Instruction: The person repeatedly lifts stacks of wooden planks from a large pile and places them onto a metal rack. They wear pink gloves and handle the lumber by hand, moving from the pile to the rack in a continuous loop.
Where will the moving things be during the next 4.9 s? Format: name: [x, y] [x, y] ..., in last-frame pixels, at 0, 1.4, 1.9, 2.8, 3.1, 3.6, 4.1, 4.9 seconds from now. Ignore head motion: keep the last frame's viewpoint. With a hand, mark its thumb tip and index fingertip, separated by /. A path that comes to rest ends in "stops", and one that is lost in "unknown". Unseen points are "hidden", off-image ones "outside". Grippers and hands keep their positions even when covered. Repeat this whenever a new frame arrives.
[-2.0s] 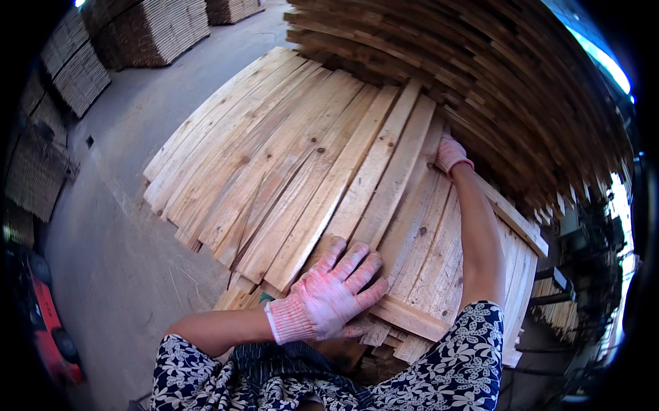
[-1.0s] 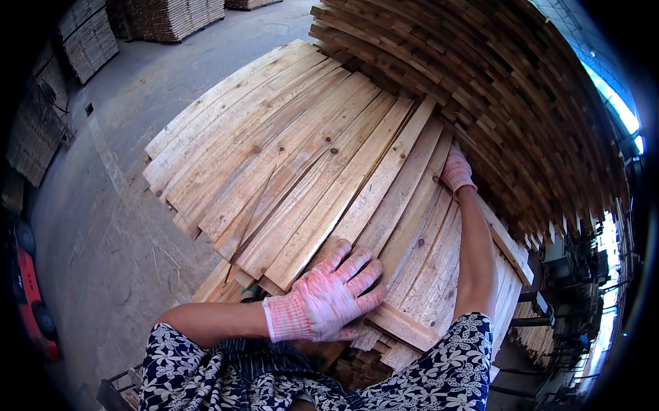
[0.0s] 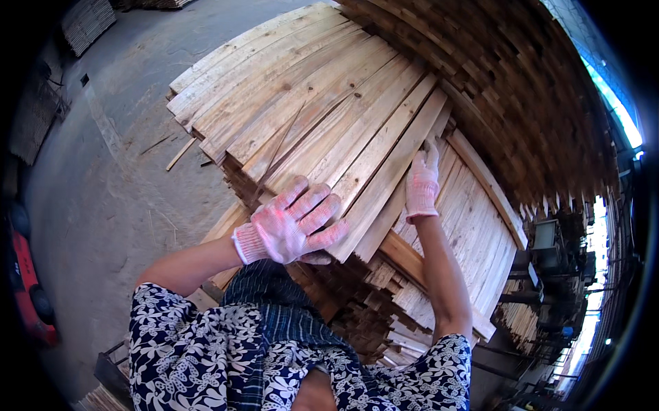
bundle of wooden planks: hidden [414, 364] [414, 364] [417, 372] [416, 370] [408, 382] [411, 395] [439, 395]
left hand: [320, 254]/[346, 226] [354, 354]/[351, 348] [385, 351]/[391, 332] [391, 375]/[383, 360] [396, 368]/[389, 355] [390, 383]/[380, 373] [395, 410]/[387, 401] [426, 409]/[431, 386]
right hand: [420, 152]/[424, 141] [410, 366]/[412, 366] [389, 354]/[391, 367] [395, 381]/[389, 374] [395, 372]/[388, 362] [397, 395]/[395, 389] [417, 410]/[408, 401] outside/[445, 402]

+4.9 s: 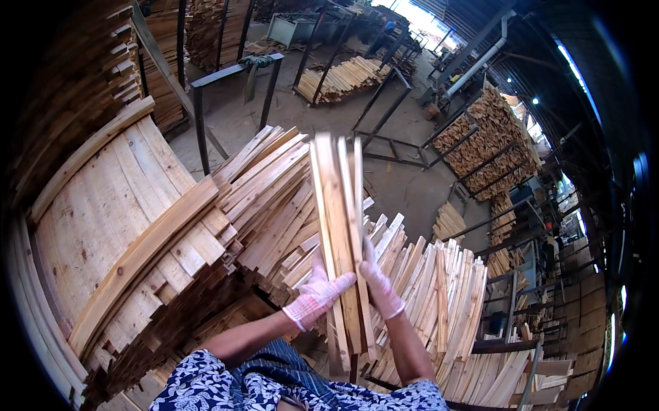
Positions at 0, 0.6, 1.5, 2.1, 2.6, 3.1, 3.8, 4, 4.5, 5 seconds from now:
bundle of wooden planks: [341, 247] [100, 225] [127, 193] hidden hidden hidden hidden hidden hidden hidden
knotty wooden plank: hidden hidden [43, 313] [44, 318] [44, 299] [71, 279] [64, 286] [57, 287] [57, 287] hidden
pale wooden slat: hidden hidden [90, 200] [39, 298] [159, 194] [119, 222] hidden hidden hidden hidden
pair of wooden planks: hidden hidden hidden hidden hidden hidden [81, 253] [77, 252] [92, 242] [45, 296]
narrow wooden plank: hidden hidden hidden hidden hidden [79, 239] [105, 195] [130, 196] [141, 212] [105, 221]
left hand: [352, 276]/[325, 253] [66, 249]/[57, 209] unknown
right hand: [364, 267]/[360, 236] [60, 201]/[69, 171] [109, 197]/[112, 172] [43, 269]/[49, 243] [176, 199]/[181, 192] [71, 248]/[81, 210] [105, 213]/[112, 158] [133, 206]/[126, 165] [133, 217]/[141, 164] [121, 233]/[123, 183]

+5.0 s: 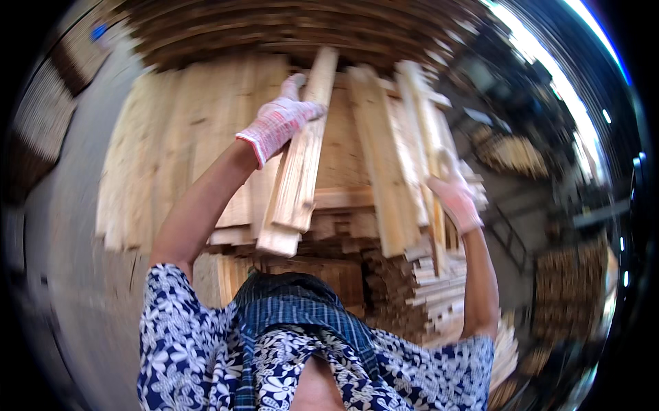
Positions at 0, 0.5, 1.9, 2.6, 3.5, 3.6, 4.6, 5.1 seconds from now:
narrow wooden slats: hidden hidden hidden hidden hidden hidden [310, 119] [265, 102]
pair of wooden slats: hidden hidden hidden hidden hidden hidden [208, 173] [158, 197]
pair of wooden planks: [304, 154] [233, 167] [140, 178] [136, 179] [144, 181] [144, 181] hidden hidden
narrow wooden plank: [430, 164] [329, 143] [348, 145] [342, 149] [326, 151] [326, 151] hidden hidden
left hand: [310, 116]/[302, 90] [244, 159]/[229, 133] [129, 161]/[120, 166] [126, 166]/[119, 171] [405, 143]/[375, 115] [403, 142]/[374, 115] [215, 149]/[199, 141] [154, 167]/[145, 153]
right hand: [430, 179]/[442, 151] [320, 158]/[337, 138] [337, 129]/[352, 122] [328, 137]/[351, 121] [417, 151]/[429, 131] [415, 149]/[427, 129] [324, 138]/[328, 108] [300, 118]/[285, 87]

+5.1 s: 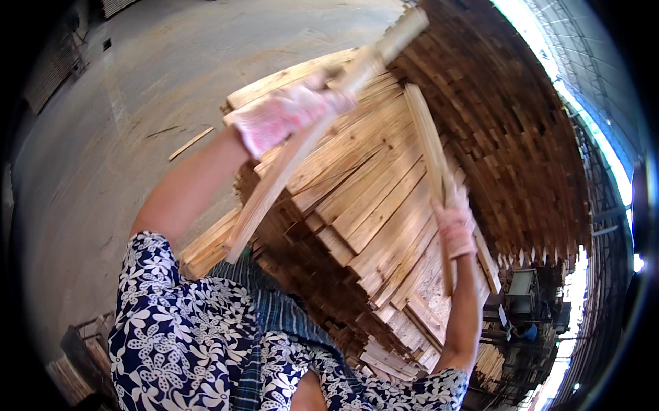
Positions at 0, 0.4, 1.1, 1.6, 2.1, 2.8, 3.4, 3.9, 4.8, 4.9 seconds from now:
narrow wooden slats: [435, 170] [392, 136] [406, 115] [398, 99] [415, 110] stops
pair of wooden slats: [319, 128] [232, 225] [221, 186] [257, 51] [264, 46] [303, 72] [339, 91] [318, 144] [351, 189] [351, 189]
left hand: [357, 115]/[344, 91] [215, 195]/[227, 195] [222, 174]/[230, 170] [272, 61]/[256, 43] [286, 50]/[278, 38] [317, 68]/[308, 55] [350, 111]/[358, 97] [352, 215]/[367, 192] [327, 323]/[371, 310] [333, 349]/[368, 341]
right hand: [432, 201]/[446, 173] [404, 169]/[413, 143] [420, 155]/[426, 126] [406, 118]/[411, 95] [454, 217]/[464, 201] [439, 255]/[451, 247] [448, 211]/[481, 192] [369, 235]/[394, 200] [423, 325]/[455, 330] [416, 361]/[442, 367]

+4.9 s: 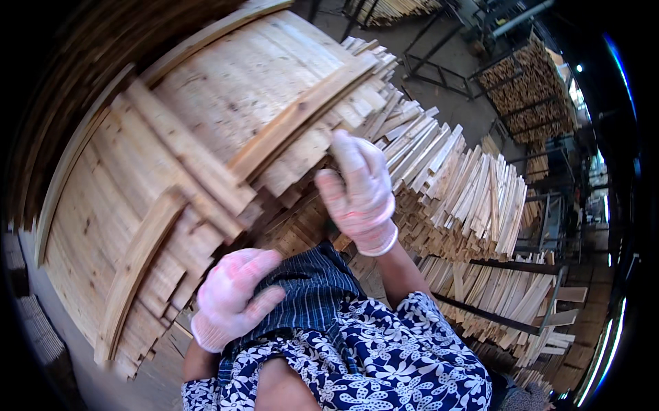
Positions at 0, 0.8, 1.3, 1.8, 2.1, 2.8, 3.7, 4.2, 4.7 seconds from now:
bundle of wooden planks: hidden [411, 155] [407, 154] [406, 179] [404, 179] [432, 114] [258, 88] hidden hidden
pale wooden plank: hidden hidden hidden hidden hidden hidden [226, 111] [200, 127] [203, 122]
yellowish wooden plank: hidden hidden hidden hidden hidden hidden [277, 53] [291, 38] [303, 41]
left hand: [280, 294]/[271, 257] [394, 178]/[373, 160] [386, 175]/[366, 162] [382, 193]/[364, 193] [393, 190]/[372, 184] [435, 160]/[396, 127] [248, 109]/[202, 104] [205, 100]/[173, 110] [212, 90]/[178, 96]
right hand: [320, 172]/[337, 135] [401, 195]/[384, 202] [395, 177]/[389, 188] [416, 200]/[396, 204] [416, 190]/[401, 189] [460, 145]/[443, 139] [284, 62]/[265, 39] [293, 55]/[282, 27] [302, 53]/[292, 25]

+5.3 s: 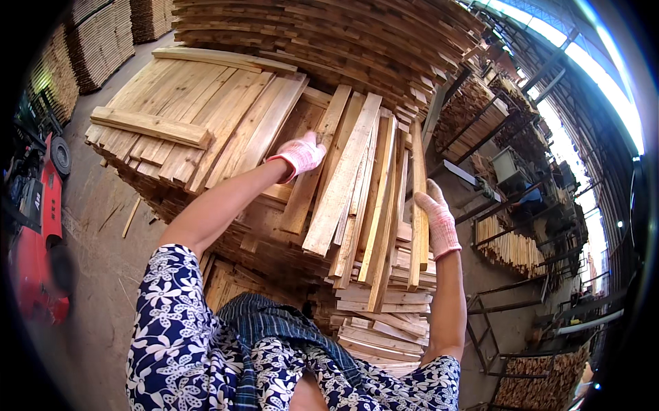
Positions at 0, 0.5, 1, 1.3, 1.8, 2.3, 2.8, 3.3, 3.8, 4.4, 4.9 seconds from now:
brown wooden plank: [317, 159] [303, 156] [272, 152] [268, 150] [287, 146] [287, 146] [287, 146] hidden hidden hidden hidden
yellowish wooden plank: [419, 203] [418, 201] [341, 158] [304, 150] [306, 147] [306, 147] [306, 147] hidden hidden hidden hidden
wide pale wooden plank: [345, 175] [345, 175] [345, 175] [345, 175] [333, 164] [335, 166] [340, 169] [315, 158] [309, 147] [309, 147] hidden
left hand: [328, 154]/[324, 142] [328, 153]/[309, 132] [296, 145]/[296, 126] [297, 138]/[293, 124] [361, 164]/[357, 138] [359, 158]/[341, 135] [356, 156]/[345, 133] [335, 144]/[335, 127] [380, 171]/[374, 157] [357, 164]/[360, 142] [377, 224]/[371, 201]
right hand: [420, 202]/[427, 188] [415, 200]/[427, 185] [346, 141]/[354, 131] [288, 154]/[307, 142] [395, 173]/[415, 168] [400, 156]/[412, 155] [396, 160]/[411, 142] [389, 155]/[403, 143] [387, 165]/[390, 150] [410, 172]/[423, 162] [369, 164]/[381, 151]

